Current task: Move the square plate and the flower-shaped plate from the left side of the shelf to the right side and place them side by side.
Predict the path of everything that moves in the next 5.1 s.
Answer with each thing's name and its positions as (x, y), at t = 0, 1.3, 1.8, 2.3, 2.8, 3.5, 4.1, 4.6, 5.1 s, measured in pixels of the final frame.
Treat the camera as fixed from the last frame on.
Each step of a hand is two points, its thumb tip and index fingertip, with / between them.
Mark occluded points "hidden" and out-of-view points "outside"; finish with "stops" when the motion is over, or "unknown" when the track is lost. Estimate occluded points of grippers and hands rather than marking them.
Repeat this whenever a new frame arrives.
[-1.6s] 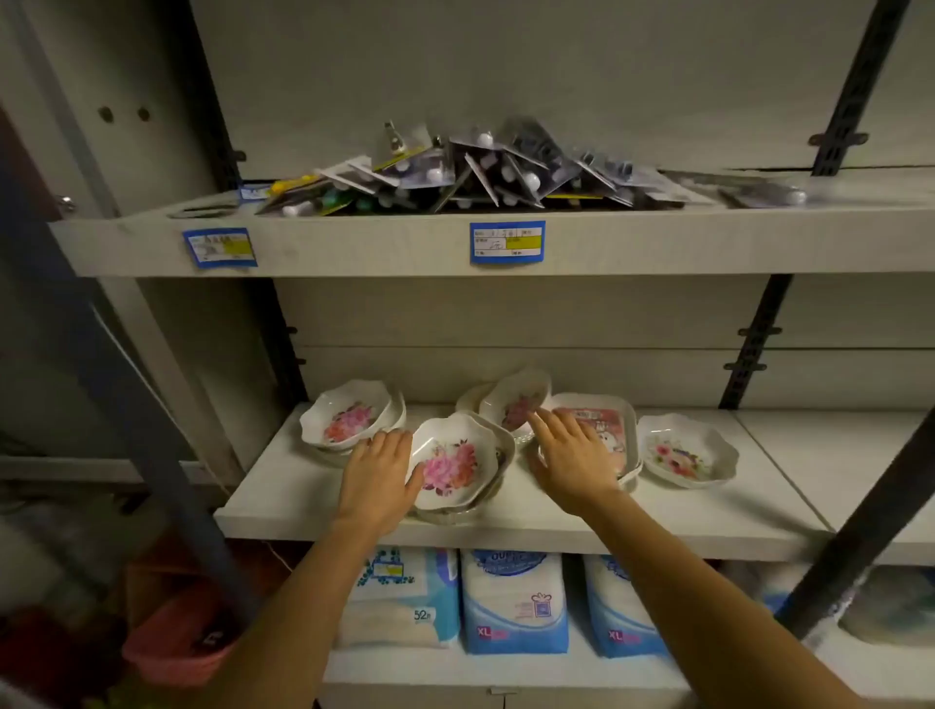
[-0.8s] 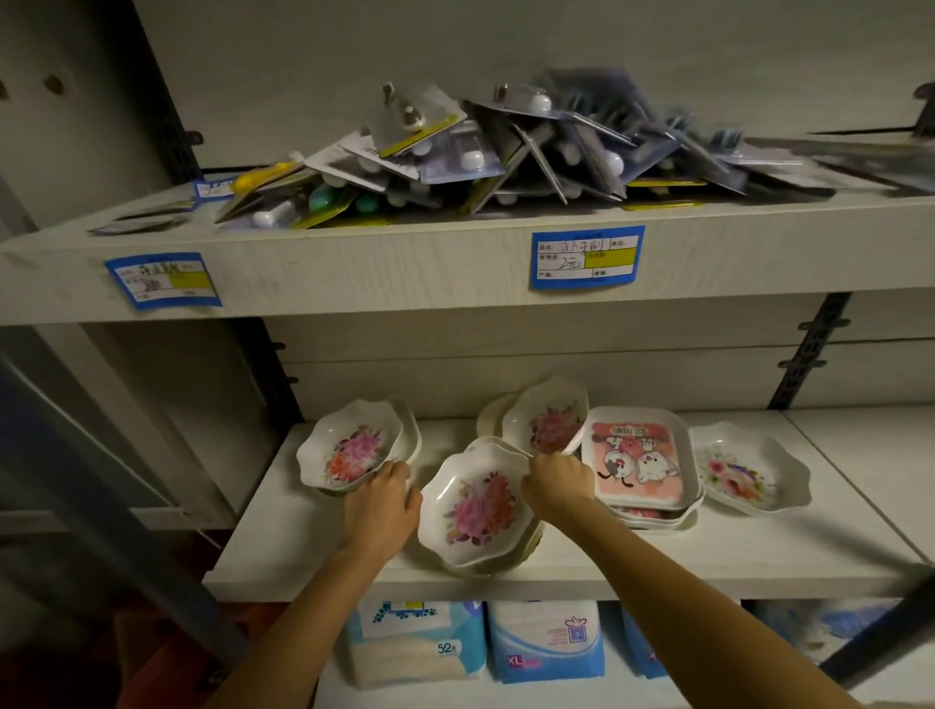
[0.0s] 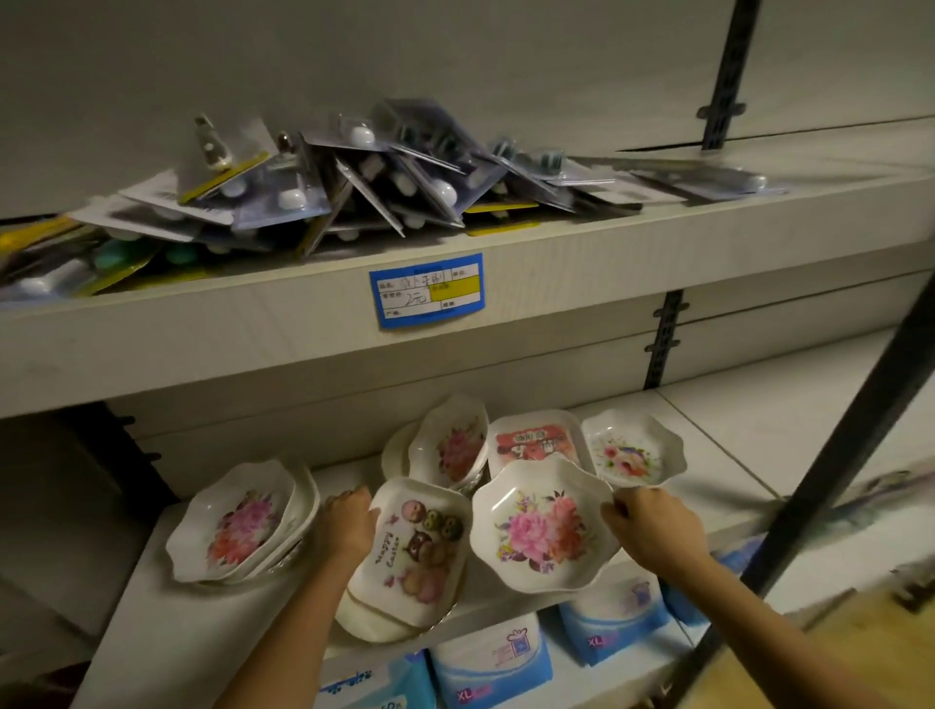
scalloped plate with pink and orange flowers: (544, 526) outside outside outside outside (901, 388) (836, 378) (830, 371) (830, 371)
square Easter owl plate: (412, 551) (747, 550) outside outside (853, 408) (771, 407) (764, 399) stops
left hand: (376, 503)/(365, 512) (685, 497)/(677, 504) outside/(912, 483) outside (816, 392)/(832, 407) (756, 395)/(745, 410) (816, 378)/(819, 386) (898, 411)/(909, 413) outside/(886, 546)
right hand: (609, 496)/(618, 520) outside outside outside outside outside (894, 363)/(914, 378) outside/(895, 353) outside/(905, 442)

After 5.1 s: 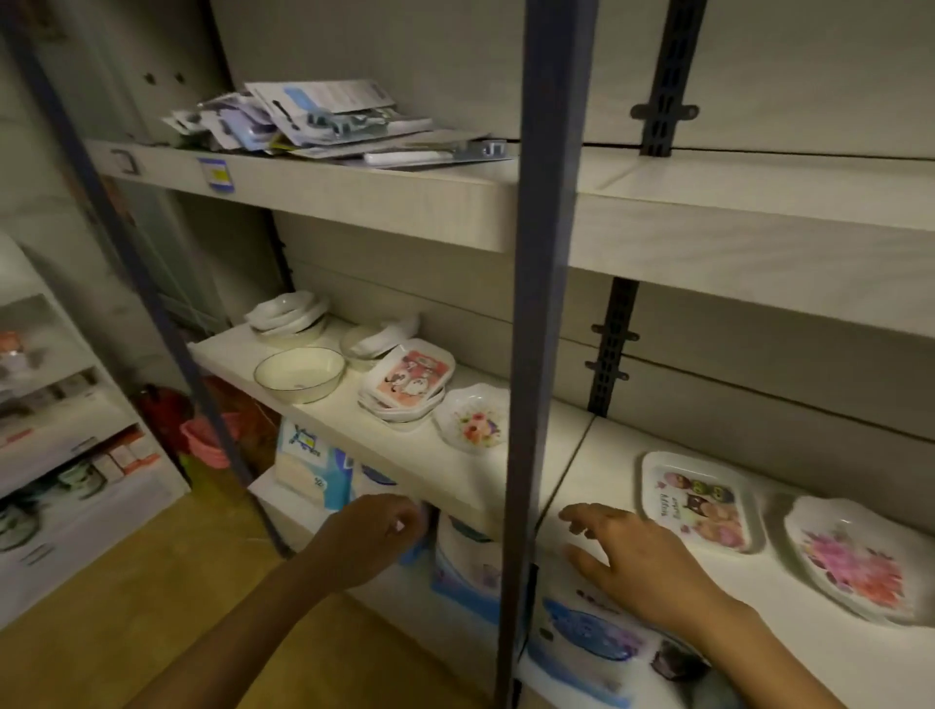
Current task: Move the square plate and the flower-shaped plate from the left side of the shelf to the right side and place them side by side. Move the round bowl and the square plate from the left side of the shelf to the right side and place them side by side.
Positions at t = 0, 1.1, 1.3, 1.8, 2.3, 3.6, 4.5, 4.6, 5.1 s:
round cream bowl: (299, 373) (299, 373) (299, 373) (301, 374) (316, 386) (441, 540) (602, 576) (604, 575) (607, 539)
square pink cartoon plate: (411, 374) (411, 374) (411, 374) (414, 375) (411, 375) outside (810, 593) (786, 558) (710, 495)
left hand: (432, 520)/(423, 525) (280, 355)/(282, 363) (297, 344)/(290, 345) (280, 334)/(264, 341) (274, 364)/(257, 363) (375, 481)/(345, 479) (546, 511)/(530, 530) (556, 510)/(544, 531) (563, 507)/(556, 530)
right hand: (558, 535)/(546, 500) (421, 372)/(435, 389) (428, 373)/(443, 394) (435, 361)/(443, 382) (429, 371)/(432, 396) outside (910, 624)/(907, 680) (871, 571)/(878, 618) (747, 490)/(765, 504)

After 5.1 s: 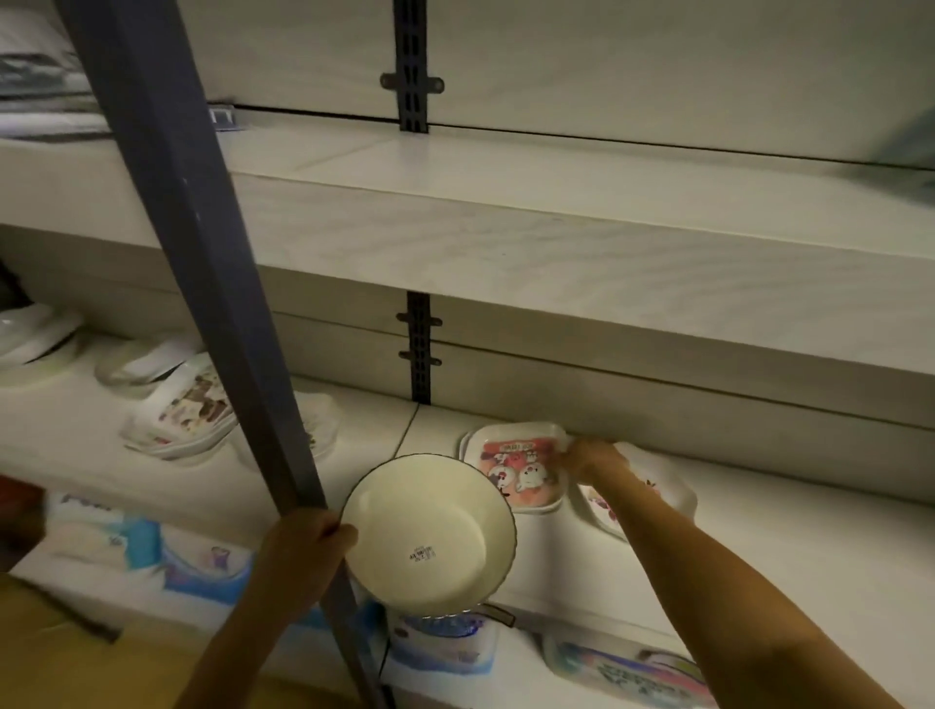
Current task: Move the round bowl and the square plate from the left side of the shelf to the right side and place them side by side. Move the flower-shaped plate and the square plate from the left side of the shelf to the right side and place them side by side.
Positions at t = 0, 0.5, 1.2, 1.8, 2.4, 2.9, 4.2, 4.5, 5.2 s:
round cream bowl: (428, 534) (508, 512) (790, 535) (775, 520) (770, 510) stops
left hand: (352, 525)/(342, 555) (449, 494)/(438, 526) (745, 534)/(764, 557) (755, 516)/(738, 541) (584, 576)/(559, 579) (216, 685)/(210, 669) (38, 410)/(45, 416) (39, 369)/(48, 378) (95, 343)/(84, 361)
right hand: (541, 456)/(560, 464) (632, 486)/(643, 497) outside outside (753, 589)/(717, 540) (411, 644)/(395, 597) (181, 409)/(199, 403) (213, 380)/(248, 393) (214, 379)/(208, 401)

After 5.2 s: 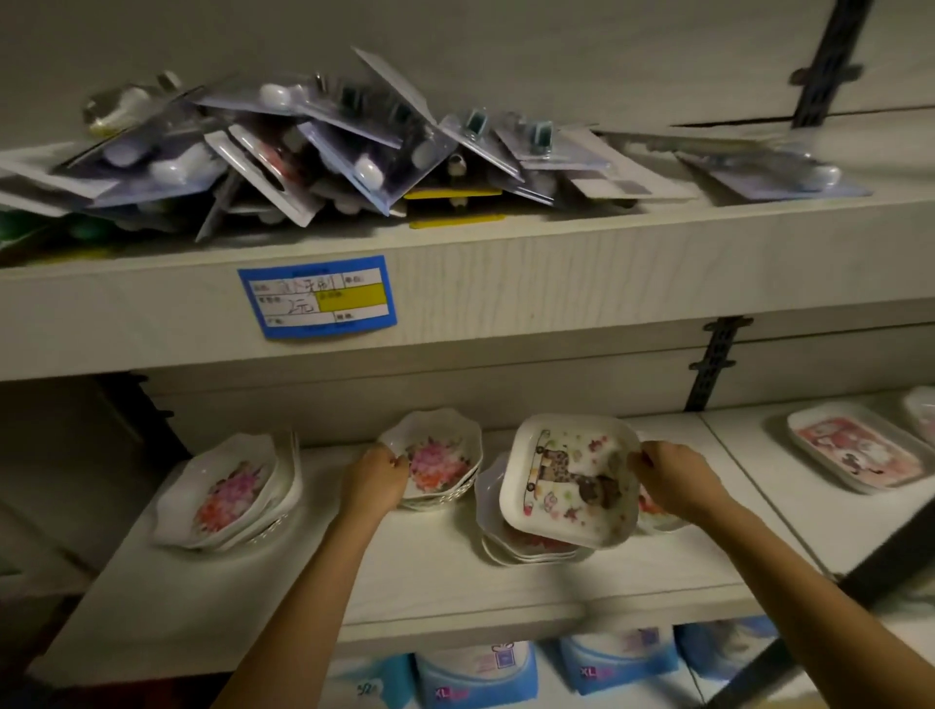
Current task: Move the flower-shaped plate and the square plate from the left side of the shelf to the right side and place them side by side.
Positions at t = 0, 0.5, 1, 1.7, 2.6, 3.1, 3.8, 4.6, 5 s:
square giraffe plate: (571, 479) (610, 506) (605, 514) (707, 570) outside outside outside (866, 440) (866, 440)
scalloped plate with pink and orange flowers: (432, 453) (429, 455) (422, 459) (489, 461) outside outside outside outside outside
left hand: (400, 456)/(395, 482) (385, 467)/(380, 463) (379, 458)/(364, 460) (424, 457)/(424, 486) (906, 648)/outside outside outside outside outside
right hand: (633, 446)/(636, 473) (678, 483)/(687, 516) (677, 492)/(688, 527) (798, 551)/(793, 592) outside outside outside outside outside

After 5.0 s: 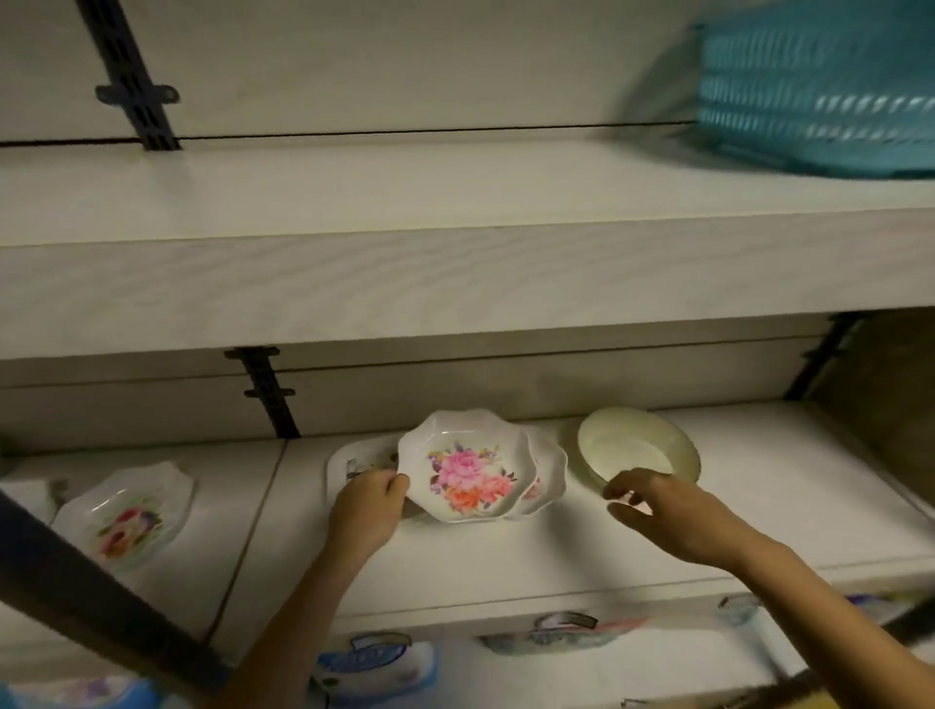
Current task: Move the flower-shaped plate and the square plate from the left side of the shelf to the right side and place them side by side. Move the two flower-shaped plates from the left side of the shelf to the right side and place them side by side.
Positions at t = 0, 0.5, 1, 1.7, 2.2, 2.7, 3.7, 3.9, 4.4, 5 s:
scalloped plate with pink and orange flowers: (466, 466) (506, 461) (495, 459) stops
scalloped plate with multicolored bouquet: (126, 519) (126, 519) (126, 519) (126, 519) (126, 519) (126, 519) (9, 552) outside outside outside
left hand: (399, 472)/(400, 503) (455, 464)/(441, 484) (414, 478)/(390, 511) outside outside outside outside outside outside outside
right hand: (599, 499)/(596, 491) (701, 540)/(663, 519) (575, 531)/(565, 512) (183, 702)/(185, 654) outside (17, 559)/(65, 556) (76, 587)/(110, 575) (47, 609)/(87, 593) outside/(28, 633) outside

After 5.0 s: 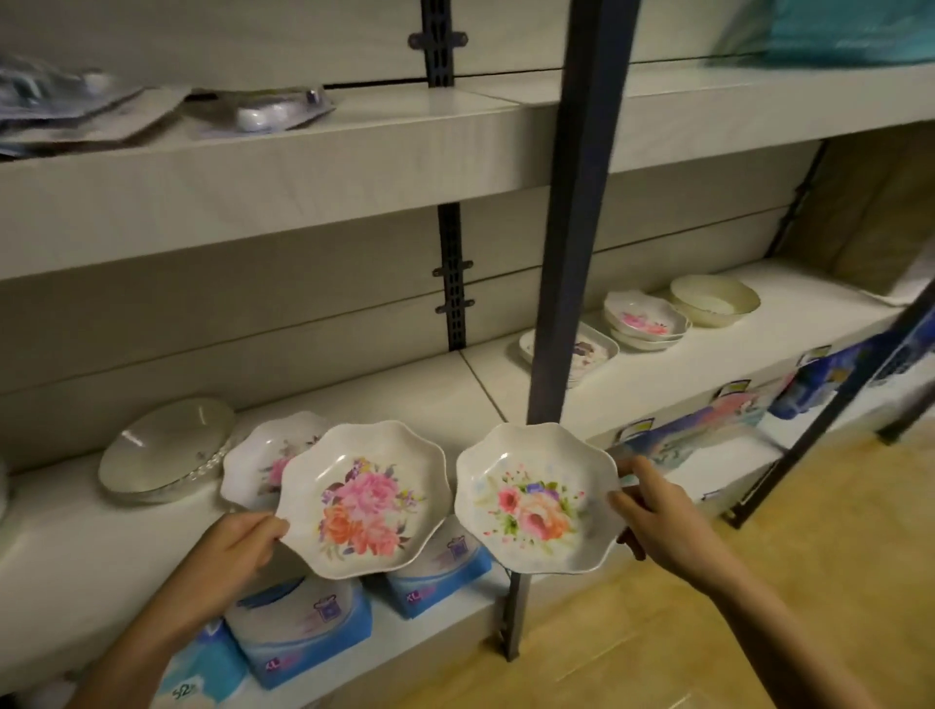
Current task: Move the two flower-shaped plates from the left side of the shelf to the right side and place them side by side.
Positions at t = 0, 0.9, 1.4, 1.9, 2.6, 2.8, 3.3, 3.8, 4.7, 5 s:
scalloped plate with multicolored bouquet: (538, 498) outside (914, 256) (808, 225) (879, 183) (879, 183) (879, 183) (879, 183) hidden hidden
scalloped plate with pink and orange flowers: (364, 498) (679, 434) (653, 332) (621, 303) (641, 293) (643, 293) (649, 303) stops
left hand: (290, 518)/(297, 533) (640, 445)/(655, 468) (626, 340)/(638, 354) (603, 317)/(620, 325) (624, 308)/(648, 312) (632, 299)/(641, 311) (636, 305)/(648, 313) (648, 309)/(654, 328) (618, 439)/(635, 450) (531, 528)/(523, 567)
right hand: (606, 485)/(601, 477) (922, 437)/(913, 433) (820, 314)/(814, 311) (713, 285)/(711, 291) (696, 297)/(700, 310) (717, 291)/(702, 298) (744, 293)/(732, 301) (731, 299)/(720, 308) (659, 387)/(641, 396) (611, 455)/(590, 462)

